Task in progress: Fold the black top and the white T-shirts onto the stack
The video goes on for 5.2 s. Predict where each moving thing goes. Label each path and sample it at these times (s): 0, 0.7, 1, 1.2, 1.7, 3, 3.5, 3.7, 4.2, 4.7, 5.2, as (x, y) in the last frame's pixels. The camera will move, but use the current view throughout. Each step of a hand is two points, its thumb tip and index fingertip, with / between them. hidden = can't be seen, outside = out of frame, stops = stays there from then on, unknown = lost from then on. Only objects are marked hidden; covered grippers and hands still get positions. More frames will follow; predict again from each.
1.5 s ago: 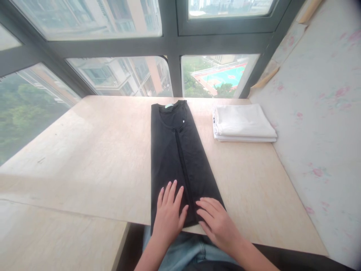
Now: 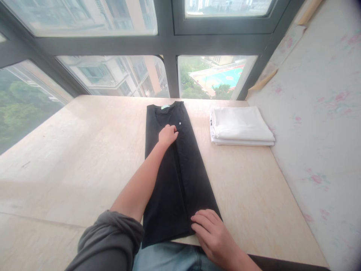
left hand: (177, 133)/(176, 132) (179, 134)/(179, 131) (194, 142)/(194, 136) (197, 144)/(195, 134) (192, 159)/(195, 150) (158, 235)/(165, 225) (143, 243)/(151, 233) (144, 242)/(151, 232) (173, 241)/(177, 231) (175, 236)/(178, 228) (171, 232)/(176, 225)
right hand: (202, 232)/(190, 228) (203, 233)/(193, 227) (208, 199)/(201, 184) (202, 210)/(197, 190) (204, 216)/(197, 198) (188, 234)/(177, 227) (182, 237)/(171, 235) (184, 240)/(173, 236) (188, 234)/(181, 230) (182, 232)/(178, 237) (183, 229)/(173, 226)

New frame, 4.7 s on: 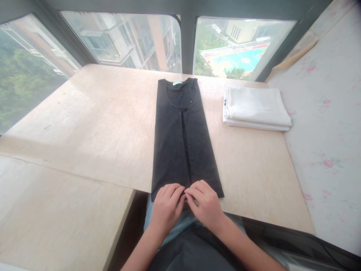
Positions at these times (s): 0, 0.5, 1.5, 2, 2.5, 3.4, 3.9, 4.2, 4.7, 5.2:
black top: (184, 139) (183, 139) (183, 141) (183, 145) (184, 147) (186, 163) (184, 136) stops
left hand: (182, 195)/(185, 190) (179, 192)/(184, 188) (147, 201)/(154, 190) (169, 206)/(178, 196) (169, 204)/(178, 194) (159, 227)/(173, 229) (161, 128)/(161, 122) (161, 129)/(158, 121) (159, 127)/(157, 119) (185, 141)/(183, 129)
right hand: (189, 192)/(185, 196) (190, 190)/(181, 187) (190, 203)/(182, 199) (209, 207)/(199, 196) (214, 203)/(204, 197) (228, 221)/(217, 219) (206, 125)/(205, 120) (207, 125)/(207, 122) (209, 124)/(208, 118) (192, 136)/(192, 126)

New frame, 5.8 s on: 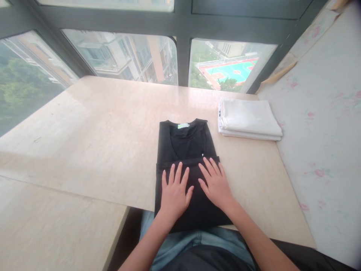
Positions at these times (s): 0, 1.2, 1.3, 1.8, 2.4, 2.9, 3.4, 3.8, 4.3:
black top: (190, 173) (190, 179) (190, 178) (188, 174) (187, 173) (190, 187) (189, 156) (187, 150) (187, 149)
left hand: (191, 186)/(189, 168) (180, 134)/(174, 125) (180, 134)/(173, 125) (174, 142)/(168, 131) (163, 224)/(175, 212) (150, 235)/(161, 229) (159, 142)/(155, 135) (166, 139)/(161, 129) (164, 135)/(161, 126)
right hand: (201, 178)/(199, 164) (195, 134)/(199, 124) (195, 133)/(199, 124) (202, 138)/(204, 127) (217, 223)/(214, 202) (240, 234)/(222, 226) (224, 139)/(222, 134) (211, 138)/(213, 132) (212, 135)/(213, 130)

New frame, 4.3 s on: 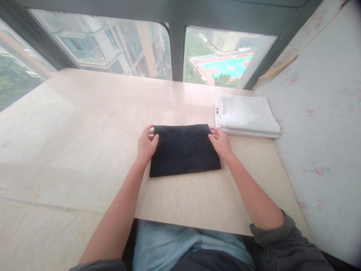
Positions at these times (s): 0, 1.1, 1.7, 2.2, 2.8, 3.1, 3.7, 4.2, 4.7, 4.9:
black top: (184, 150) (190, 164) (191, 165) (189, 165) (191, 170) (197, 173) (265, 139) (261, 102) (253, 106) (253, 109)
left hand: (158, 136)/(154, 126) (187, 168)/(180, 150) (178, 157)/(173, 142) (157, 191)/(153, 178) (165, 192)/(162, 197) (164, 190)/(164, 191) (205, 111)/(204, 118) (232, 107)/(226, 112) (231, 115)/(226, 120) (229, 121)/(224, 127)
right hand: (210, 135)/(210, 129) (197, 165)/(197, 151) (202, 150)/(205, 137) (238, 174)/(234, 167) (221, 176)/(222, 183) (232, 177)/(227, 178) (314, 117)/(316, 124) (291, 110)/(289, 113) (285, 116)/(282, 114) (282, 122)/(284, 118)

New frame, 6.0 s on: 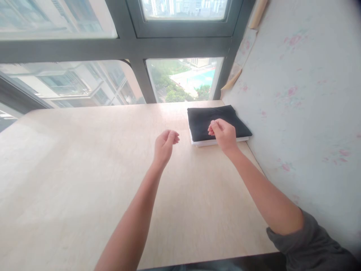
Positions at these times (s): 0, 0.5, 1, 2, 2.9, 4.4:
left hand: (174, 131)/(178, 137) (169, 169)/(161, 180) (172, 170)/(165, 180) (173, 169)/(169, 181) (173, 169)/(170, 181) (176, 171)/(171, 181)
right hand: (214, 120)/(212, 128) (179, 166)/(188, 175) (175, 170)/(183, 178) (175, 169)/(182, 179) (175, 170)/(181, 179) (217, 123)/(218, 125)

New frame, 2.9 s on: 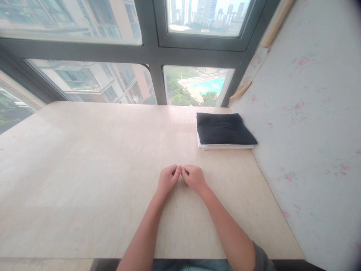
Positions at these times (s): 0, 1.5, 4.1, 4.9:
black top: (224, 129) (222, 129) (160, 213) (156, 175)
right hand: (182, 168)/(187, 178) (225, 128)/(225, 131) (168, 184)/(168, 179) (177, 127)/(174, 127)

